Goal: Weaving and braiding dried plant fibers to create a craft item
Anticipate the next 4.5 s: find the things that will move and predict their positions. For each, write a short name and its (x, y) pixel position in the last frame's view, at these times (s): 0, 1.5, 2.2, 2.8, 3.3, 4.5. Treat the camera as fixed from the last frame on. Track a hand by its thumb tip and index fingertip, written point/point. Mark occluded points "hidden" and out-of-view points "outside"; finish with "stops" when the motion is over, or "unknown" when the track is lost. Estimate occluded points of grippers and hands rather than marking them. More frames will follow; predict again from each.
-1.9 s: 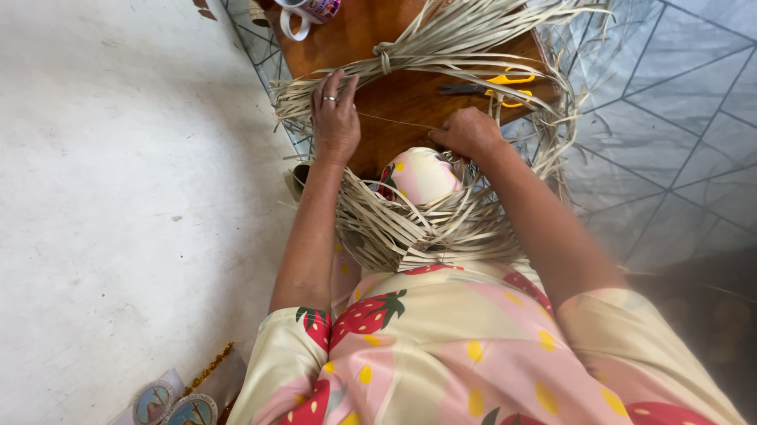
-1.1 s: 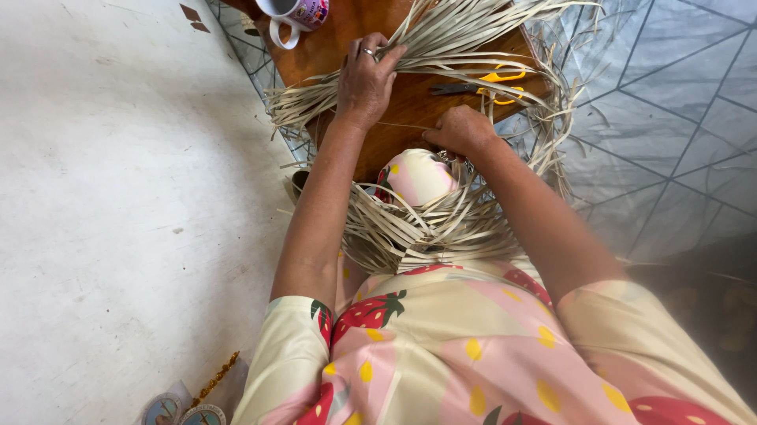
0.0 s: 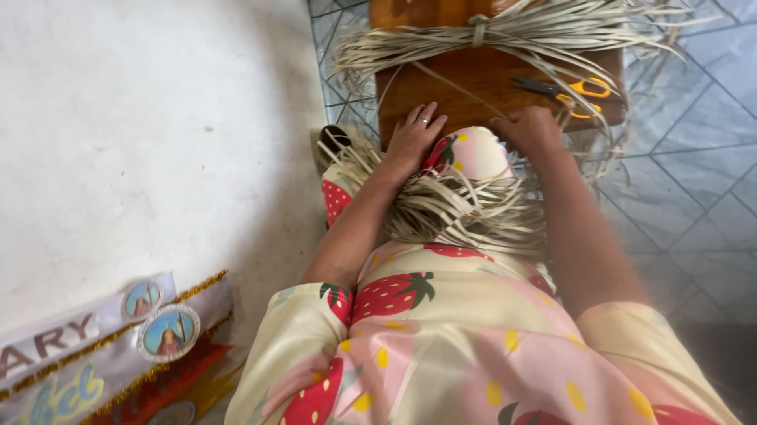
partly woven fiber piece with loose ends: (450, 208) (433, 214) (433, 222) (422, 222) (429, 221) (433, 212)
single dried fiber strip: (457, 87) (416, 214) (382, 231) (383, 211) (390, 208) hidden
left hand: (426, 141)/(445, 119) (305, 206)/(342, 192) (299, 241)/(304, 246) (312, 194)/(311, 200) (314, 189)/(314, 194) (436, 222)/(430, 213)
right hand: (493, 123)/(502, 138) (471, 198)/(470, 193) (474, 223)/(475, 222) (452, 229)/(453, 223) (468, 220)/(467, 216) (455, 217)/(457, 212)

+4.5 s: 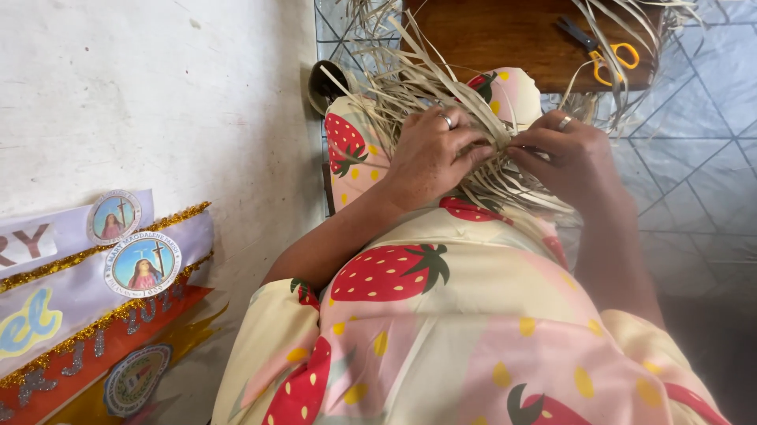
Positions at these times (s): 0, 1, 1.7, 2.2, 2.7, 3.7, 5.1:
partly woven fiber piece with loose ends: (487, 142) (472, 143) (478, 141) (478, 147) (486, 139) (492, 140) (474, 112)
left hand: (491, 152)/(480, 144) (470, 143)/(469, 137) (469, 149)/(470, 146) (469, 150)/(466, 153) (470, 135)/(467, 140) (486, 128)/(467, 146) (468, 102)/(445, 117)
right hand: (508, 150)/(512, 144) (478, 161)/(488, 152) (482, 163)/(487, 160) (507, 157)/(504, 154) unknown

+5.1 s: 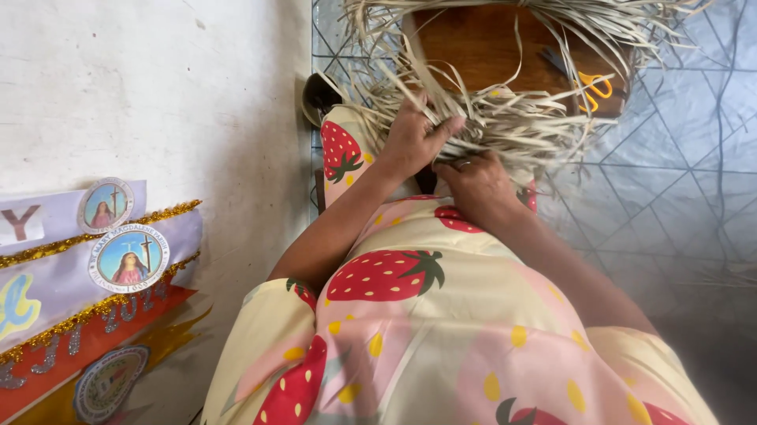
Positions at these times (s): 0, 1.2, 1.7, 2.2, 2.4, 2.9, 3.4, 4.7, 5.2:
partly woven fiber piece with loose ends: (470, 122) (468, 126) (463, 124) (462, 126) (456, 130) (451, 125) (462, 116) (452, 122) (459, 120)
left hand: (467, 110)/(443, 124) (462, 111)/(428, 115) (447, 132)/(440, 118) (460, 141)/(451, 132) (467, 144)/(460, 132) (449, 125)/(433, 125) (449, 110)/(431, 134) (453, 122)/(427, 136) (470, 119)/(428, 146)
right hand: (444, 175)/(440, 172) (460, 169)/(457, 162) (474, 158)/(469, 157) (470, 131)/(470, 130) (451, 121)/(457, 121) (454, 115)/(458, 109) (452, 163)/(451, 162) (460, 128)/(467, 124) (451, 160)/(448, 151)

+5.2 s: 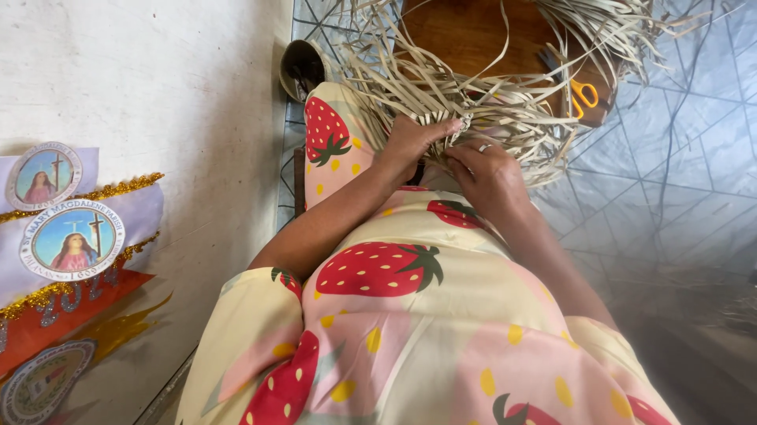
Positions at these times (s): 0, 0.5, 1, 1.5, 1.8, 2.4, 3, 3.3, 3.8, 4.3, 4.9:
partly woven fiber piece with loose ends: (464, 116) (452, 116) (471, 119) (465, 123) (442, 126) (438, 120) (434, 128) (431, 134) (427, 135) (432, 138) (466, 101)
left hand: (476, 117)/(428, 139) (460, 124)/(447, 112) (467, 128)/(459, 119) (447, 137)/(442, 122) (444, 126)/(442, 112) (403, 182)/(397, 185) (407, 139)/(397, 135) (401, 141)/(394, 142) (387, 146)/(390, 139) (418, 154)/(411, 152) (445, 107)/(442, 106)
right hand: (449, 156)/(447, 147) (458, 119)/(462, 107) (367, 168)/(369, 167) (314, 211)/(312, 207) (445, 113)/(425, 87) (452, 118)/(437, 82) (449, 126)/(426, 84) (443, 135)/(419, 101) (439, 145)/(431, 101) (442, 148)/(430, 106) (472, 146)/(483, 102)

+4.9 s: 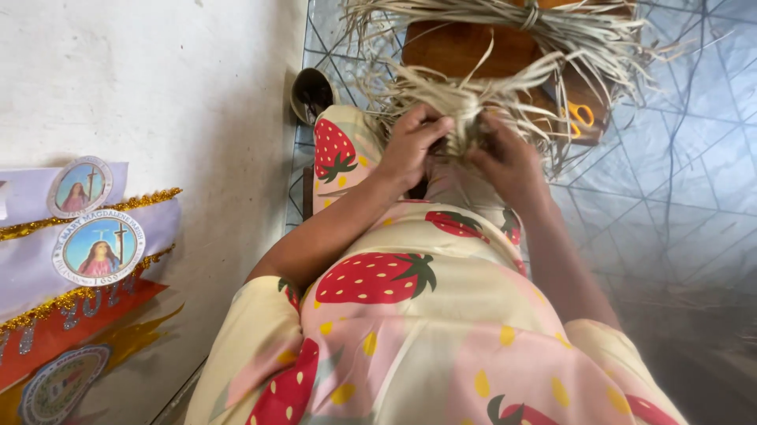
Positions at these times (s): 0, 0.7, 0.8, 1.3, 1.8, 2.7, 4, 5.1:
partly woven fiber piece with loose ends: (464, 116) (460, 117) (460, 117) (488, 124) (495, 128) (495, 127) (481, 121) (484, 129)
left hand: (444, 121)/(442, 121) (468, 151)/(463, 155) (471, 152)/(463, 158) (477, 136)/(479, 139) (481, 143)/(484, 148) (489, 145)/(486, 140) (474, 150)/(476, 139) (479, 145)/(474, 136)
right hand: (470, 158)/(480, 116) (458, 141)/(465, 128) (462, 148)/(470, 133) (478, 178)/(485, 170) (492, 168)/(498, 152) (501, 153)/(505, 153) (487, 147)/(499, 139) (484, 167)/(482, 168)

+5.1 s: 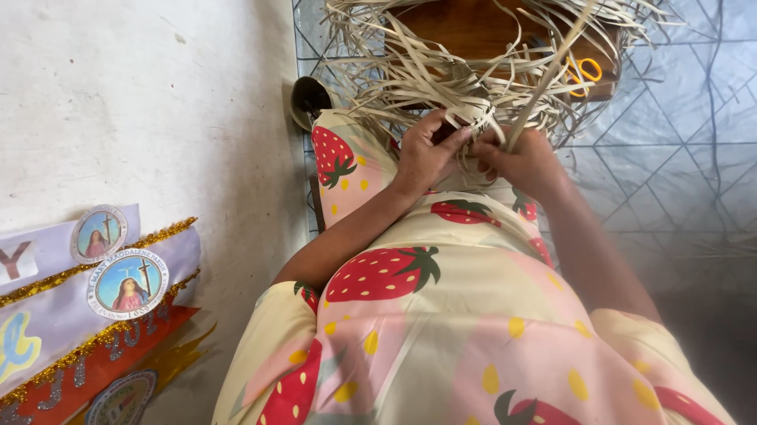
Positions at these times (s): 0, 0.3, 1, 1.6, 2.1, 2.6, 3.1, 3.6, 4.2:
left hand: (470, 129)/(464, 120) (480, 133)/(473, 136) (457, 124)/(453, 113) (459, 126)/(457, 122) (465, 129)/(460, 112) (461, 124)/(460, 111) (455, 118)/(452, 109) (448, 124)/(442, 112) (459, 129)/(455, 126)
right hand: (480, 150)/(478, 152) (478, 150)/(479, 138) (478, 159)/(495, 152) (482, 150)/(499, 135) (495, 136)/(492, 126) (501, 132)/(495, 121) (483, 138)/(487, 143) (479, 140)/(486, 131) (463, 175)/(481, 165)

